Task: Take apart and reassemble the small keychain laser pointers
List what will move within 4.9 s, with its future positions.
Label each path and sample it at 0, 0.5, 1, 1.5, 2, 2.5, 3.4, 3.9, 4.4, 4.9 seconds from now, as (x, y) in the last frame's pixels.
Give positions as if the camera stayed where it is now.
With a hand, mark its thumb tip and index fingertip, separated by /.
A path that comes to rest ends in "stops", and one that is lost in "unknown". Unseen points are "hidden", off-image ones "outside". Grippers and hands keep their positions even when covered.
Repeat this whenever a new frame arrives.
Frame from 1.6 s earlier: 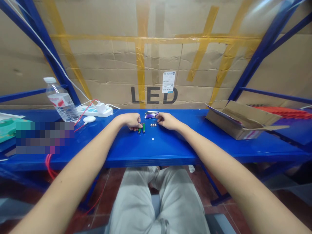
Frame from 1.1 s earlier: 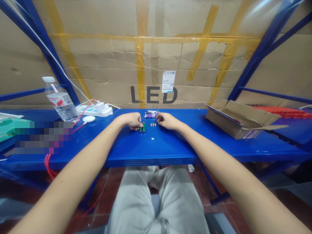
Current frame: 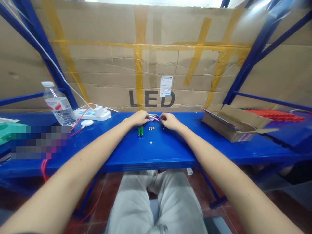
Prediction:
purple laser pointer head section: (156, 120) (156, 120) (158, 117) (159, 115) (159, 115) (160, 115) (161, 115) (160, 116) (156, 118) (156, 118)
left hand: (148, 120)/(150, 121) (148, 123)/(149, 123) (157, 119)/(158, 117) (156, 115)/(154, 121) (154, 117)/(154, 119) (153, 124)/(154, 126) (150, 124)/(152, 126) stops
right hand: (164, 122)/(159, 120) (161, 122)/(157, 119) (158, 118)/(160, 118) (160, 117)/(160, 118) (161, 115)/(161, 116) (161, 115)/(163, 116) (162, 116)/(163, 117) (160, 118)/(161, 118) (157, 120)/(158, 121) (156, 121)/(158, 122)

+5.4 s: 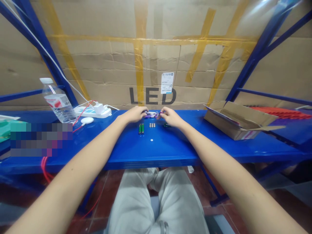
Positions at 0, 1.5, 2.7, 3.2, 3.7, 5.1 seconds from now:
purple laser pointer barrel: (145, 114) (136, 129) stops
purple laser pointer head section: (160, 114) (149, 126) (157, 113) (156, 113) (157, 112) (165, 111)
left hand: (146, 114)/(148, 113) (136, 127)/(139, 128) (156, 115)/(156, 114) (155, 113)/(154, 113) (157, 115)/(155, 114) (135, 122)/(136, 122)
right hand: (160, 114)/(161, 115) (149, 127)/(149, 127) (155, 113)/(156, 114) (156, 116)/(149, 110) (157, 114)/(154, 114) (166, 113)/(162, 110)

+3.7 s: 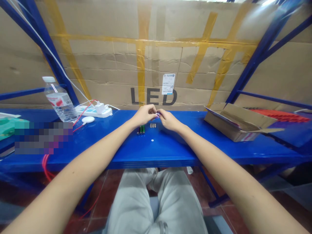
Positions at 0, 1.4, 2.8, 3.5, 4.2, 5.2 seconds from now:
purple laser pointer head section: (158, 112) (166, 112) (167, 120) stops
purple laser pointer barrel: (149, 117) (149, 117) (149, 117) (148, 117) (155, 116) (154, 116)
left hand: (157, 115)/(155, 115) (135, 123)/(136, 123) (143, 116)/(147, 117) (147, 121)/(146, 121) (158, 117)/(158, 117) (155, 115)/(157, 117)
right hand: (158, 114)/(154, 115) (166, 114)/(163, 111) (170, 123)/(164, 122) (168, 118)/(163, 117) (157, 118)/(162, 120) (161, 112)/(158, 116)

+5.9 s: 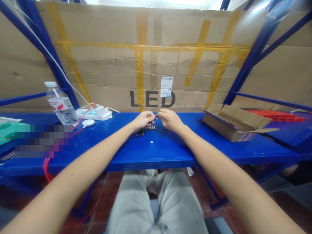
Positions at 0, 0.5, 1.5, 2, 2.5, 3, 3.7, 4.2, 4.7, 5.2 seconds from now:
purple laser pointer barrel: (153, 118) (151, 119) (153, 121) (153, 121) (152, 120) (151, 121) (149, 121) (142, 115) (132, 132) (135, 131)
purple laser pointer head section: (156, 116) (158, 115) (166, 111) (165, 112) (165, 112) (164, 114) (156, 120) (160, 116) stops
left hand: (158, 116)/(154, 120) (156, 115)/(157, 118) (151, 124)/(154, 126) (150, 123)/(154, 126) (150, 124)/(153, 126) (148, 123)/(151, 125) (147, 123)/(152, 125) (142, 116)/(144, 116) (136, 130)/(134, 130) (137, 131)/(135, 130)
right hand: (161, 116)/(158, 119) (160, 114)/(158, 118) (166, 112)/(168, 116) (165, 113)/(167, 116) (165, 114)/(166, 117) (164, 115)/(165, 118) (157, 120)/(156, 124) (159, 116)/(160, 121) stops

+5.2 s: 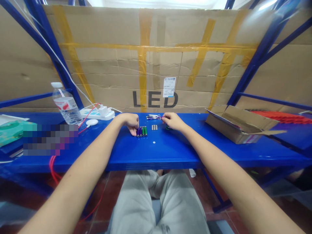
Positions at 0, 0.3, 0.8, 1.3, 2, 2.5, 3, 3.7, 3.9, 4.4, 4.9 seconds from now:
purple laser pointer head section: (162, 118) (162, 116) (159, 116) (158, 117) (158, 117) (159, 117) (164, 115) (171, 119) (171, 119) (169, 121) (169, 122)
left hand: (140, 131)/(137, 130) (138, 121)/(138, 122) (157, 118)/(159, 117) (156, 118)/(158, 118) (157, 120)/(159, 119) (157, 120)/(161, 119) (141, 113)/(142, 112) (136, 119)/(138, 118) (136, 119)/(137, 118) (136, 124)/(136, 124) (136, 126)/(137, 127)
right hand: (162, 118)/(164, 122) (161, 116)/(162, 120) (157, 118)/(161, 116) (158, 121)/(158, 118) (159, 120)/(156, 120) (160, 120)/(158, 121) (165, 118)/(161, 116) (172, 119)/(169, 119) (172, 119)/(169, 119) (170, 120)/(167, 121) (169, 119)/(168, 120)

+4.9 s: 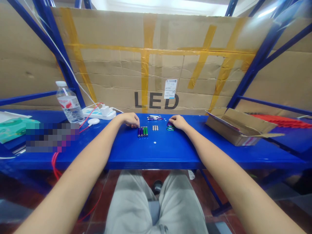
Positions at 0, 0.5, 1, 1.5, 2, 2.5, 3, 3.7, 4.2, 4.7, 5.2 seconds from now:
purple keychain laser pointer: (152, 120) (152, 120) (152, 120) (152, 120) (151, 119) (151, 119) (162, 116) stops
left hand: (137, 126)/(138, 127) (138, 127)/(139, 127) (140, 122)/(140, 124) (152, 119)/(153, 121) (148, 119)/(148, 120) (148, 120)/(148, 119) (156, 115)/(158, 115) (160, 116)/(158, 121) (161, 116)/(160, 117) (159, 116)/(159, 120) (159, 115)/(159, 117)
right hand: (169, 120)/(168, 121) (169, 120)/(169, 121) (170, 119)/(169, 122) (168, 120)/(167, 122) (168, 120)/(167, 122) (167, 117)/(165, 119) (161, 119)/(161, 120) (163, 117)/(166, 120) (163, 117)/(167, 119) (162, 116)/(163, 119) (164, 114)/(163, 117)

